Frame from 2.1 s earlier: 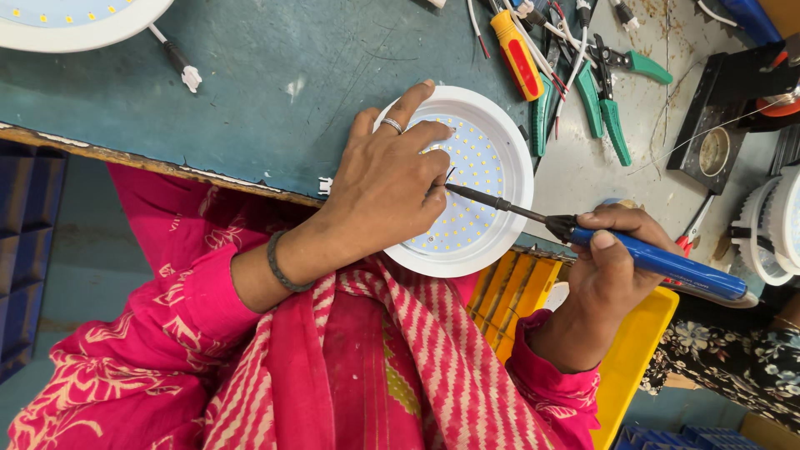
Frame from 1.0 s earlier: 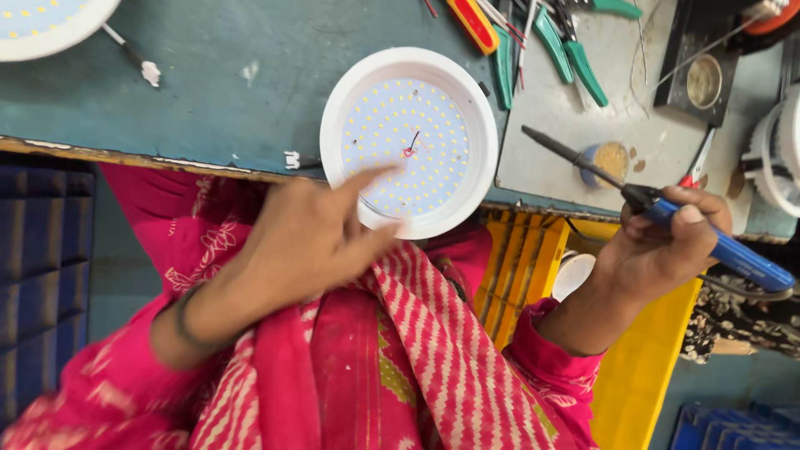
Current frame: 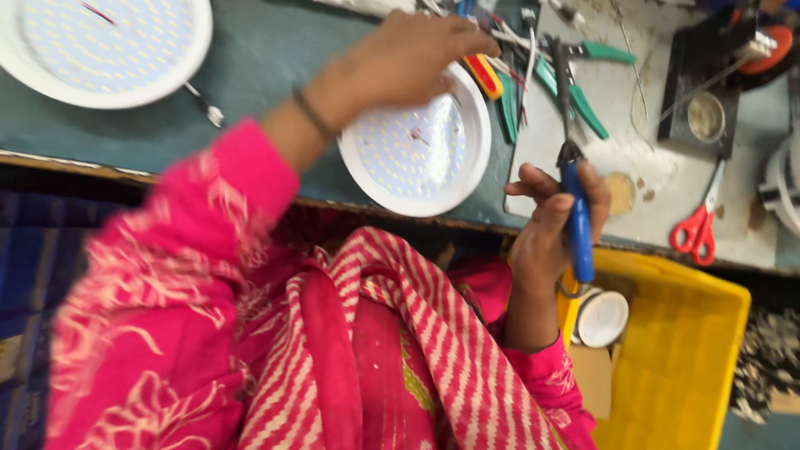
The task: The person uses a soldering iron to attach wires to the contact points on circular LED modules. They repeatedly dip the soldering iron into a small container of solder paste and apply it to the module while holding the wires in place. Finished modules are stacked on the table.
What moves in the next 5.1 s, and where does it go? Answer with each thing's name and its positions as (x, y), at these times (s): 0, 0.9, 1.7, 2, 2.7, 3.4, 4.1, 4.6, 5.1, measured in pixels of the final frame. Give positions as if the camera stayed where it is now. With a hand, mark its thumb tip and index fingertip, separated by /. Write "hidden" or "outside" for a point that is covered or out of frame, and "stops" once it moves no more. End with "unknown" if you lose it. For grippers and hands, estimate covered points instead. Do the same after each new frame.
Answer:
blue soldering iron: (572, 188) (512, 195) (505, 196) (664, 213) (684, 185) (531, 146) (520, 138) (647, 163) (662, 196)
round white LED module: (415, 138) (436, 164) (428, 151) (432, 156) (442, 154) (432, 152) (434, 153) (434, 154) (424, 157)
small blue tub of solder paste: (616, 195) (616, 195) (616, 195) (616, 195) (607, 184) (479, 177) (475, 167) (585, 164) (608, 181)
left hand: (444, 82)/(479, 46) (426, 164)/(426, 162) (437, 179)/(436, 176) (443, 176)/(439, 169) (438, 178)/(435, 160) (429, 165)/(431, 159) (427, 161)/(430, 157) (424, 154)/(418, 154) (414, 159)/(408, 161)
right hand: (566, 206)/(588, 170) (464, 212)/(496, 198) (463, 205)/(501, 196) (590, 195)/(668, 192) (572, 193)/(673, 176) (459, 195)/(510, 148) (455, 183)/(498, 140) (553, 175)/(639, 154) (585, 185)/(671, 179)

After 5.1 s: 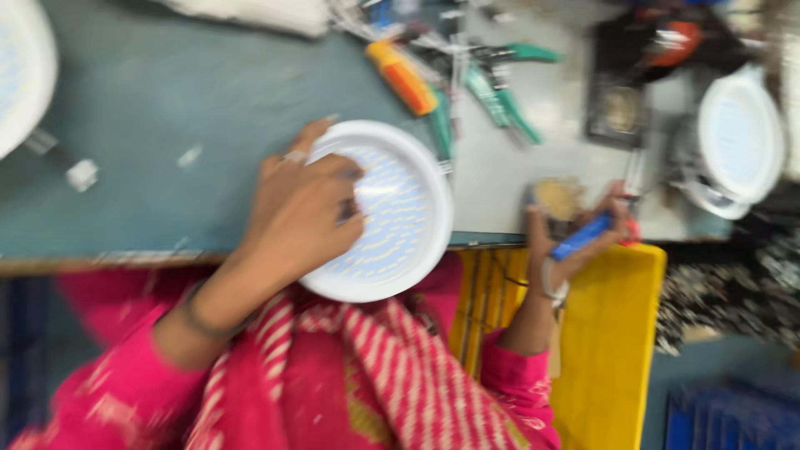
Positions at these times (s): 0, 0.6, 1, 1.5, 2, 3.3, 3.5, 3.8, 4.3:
blue soldering iron: (606, 220) (625, 222) (625, 218) (624, 252) (530, 236) stops
left hand: (355, 215)/(347, 215) (363, 209)/(355, 199) (364, 209)/(355, 200) (361, 210)/(353, 209) (354, 212)/(351, 209) (357, 211)/(356, 202) stops
right hand: (533, 206)/(614, 205) (634, 215)/(629, 205) (636, 210)/(627, 203) (649, 253)/(633, 237) (544, 230)/(530, 221) (534, 226)/(524, 221) (544, 227)/(532, 220) stops

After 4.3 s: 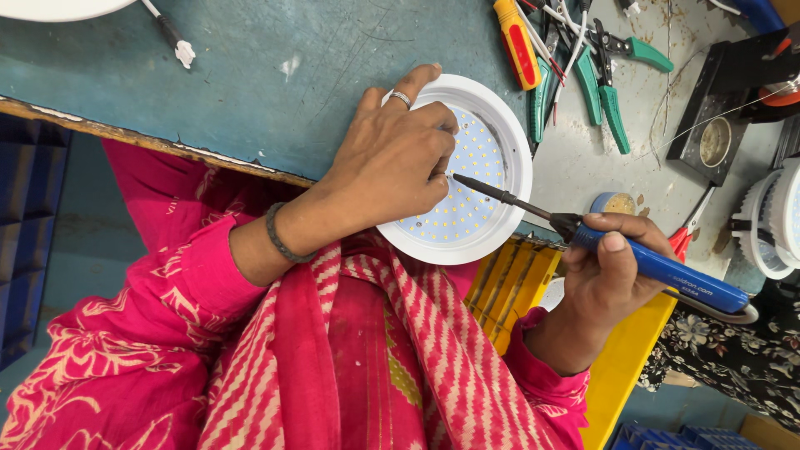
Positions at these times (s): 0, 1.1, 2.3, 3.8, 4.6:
blue soldering iron: (606, 243) (647, 190) (533, 196) (571, 207) (571, 197)
round white LED module: (52, 5) (52, 5) (433, 173) (452, 156) (436, 156)
left hand: (433, 173)/(433, 163) outside outside outside (439, 170)/(438, 162)
right hand: (619, 237)/(609, 223) (672, 244)/(663, 225) (471, 226)/(527, 200) (477, 216)/(567, 210) (489, 207)/(567, 198)

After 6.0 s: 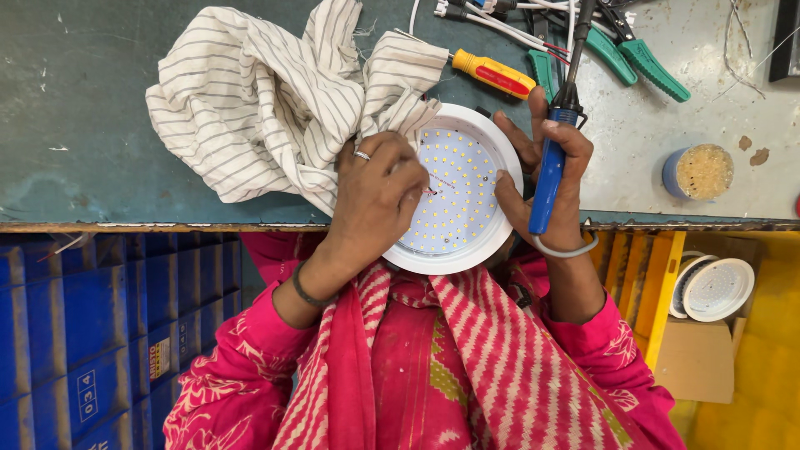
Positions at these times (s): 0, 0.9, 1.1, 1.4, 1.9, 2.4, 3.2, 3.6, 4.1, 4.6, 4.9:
blue soldering iron: (560, 125) (777, 185) (769, 180) (658, 155) (517, 154) (513, 149) (523, 149) (677, 139) (715, 131) (748, 176) outside
small blue tub of solder paste: (698, 172) (698, 172) (687, 168) (572, 176) (482, 183) (479, 176) (485, 172) (598, 146) (635, 139) stops
striped white cloth: (281, 106) (340, 110) (317, 116) (287, 122) (286, 138) (287, 142) (287, 140) (284, 139) (282, 136) (284, 118) (355, 103)
left hand: (420, 191)/(420, 183) (446, 190)/(432, 187) (446, 187)/(433, 186) (435, 203)/(436, 197) (433, 187)/(427, 181) (434, 192)/(427, 179) (433, 191)/(425, 181) (430, 188)/(423, 184) (425, 189)/(418, 193) (431, 184)/(424, 187) (436, 186)/(425, 186)
right hand: (496, 175)/(542, 132) (659, 184)/(775, 162) (654, 183)/(769, 156) (541, 210)/(634, 171) (464, 205)/(491, 165) (460, 197)/(488, 161) (468, 195)/(496, 157) (561, 173)/(653, 144) (608, 160)/(699, 123) (719, 199)/(784, 161) outside

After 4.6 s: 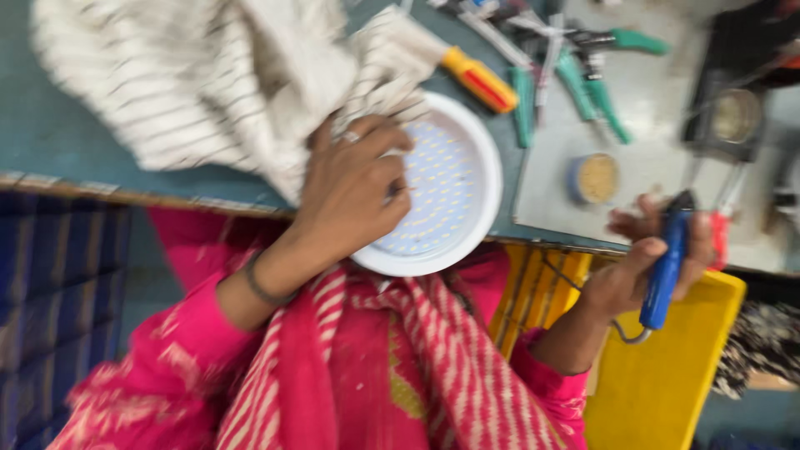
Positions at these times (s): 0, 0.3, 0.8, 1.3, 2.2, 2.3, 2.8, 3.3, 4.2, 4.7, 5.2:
blue soldering iron: (676, 228) (732, 268) (757, 215) (756, 214) (759, 220) (761, 233) (579, 241) (551, 240) (549, 240) (560, 240) (572, 238)
round white LED module: (419, 184) (408, 189) stops
striped white cloth: (225, 77) (318, 80) (323, 90) (323, 89) (308, 80) (289, 86) (215, 110) stops
right hand: (656, 245)/(700, 219) (762, 269)/(742, 250) (774, 199)/(756, 198) (774, 200)/(754, 199) (787, 209)/(773, 208) outside/(779, 221) (592, 234)/(577, 227) (555, 231)/(550, 221) (551, 230)/(543, 224) (568, 231)/(555, 225) (584, 231)/(572, 223)

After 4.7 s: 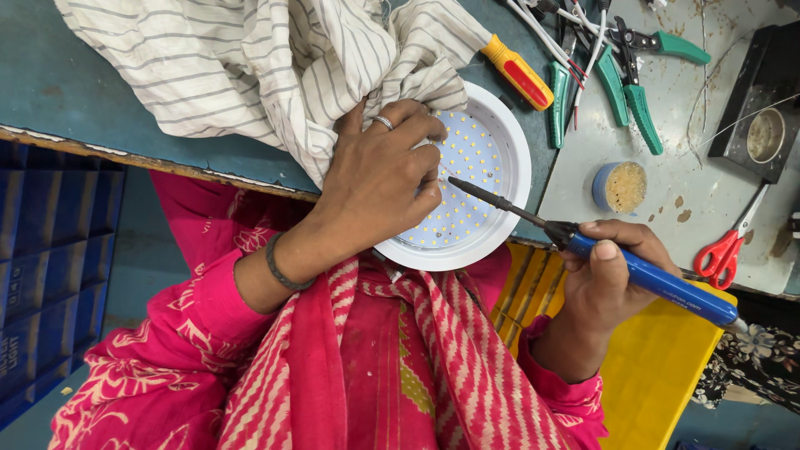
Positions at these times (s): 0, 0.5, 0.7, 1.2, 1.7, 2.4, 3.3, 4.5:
blue soldering iron: (598, 251) (611, 251) (627, 255) (649, 263) (656, 273) (551, 203) (584, 239) (696, 217)
round white LED module: (445, 176) (444, 177) (445, 176) (443, 178) (367, 82) (435, 189) (471, 177) (469, 172)
small blue tub of solder paste: (620, 186) (620, 186) (620, 186) (620, 186) (620, 186) (620, 186) (620, 186) (580, 205)
striped white cloth: (269, 65) (267, 66) (269, 57) outside stops
left hand: (430, 179)/(425, 173) (430, 179)/(425, 171) (417, 174)/(411, 161) (381, 250)/(385, 199) (362, 10)/outside (428, 208)/(443, 188) (464, 172)/(472, 170) (462, 190)/(461, 183)
right hand: (610, 243)/(594, 235) (627, 245)/(612, 235) (645, 251)/(627, 241) (680, 265)/(654, 249) (679, 305)/(672, 263) (490, 227)/(540, 209) (502, 235)/(574, 242) (544, 232)/(670, 227)

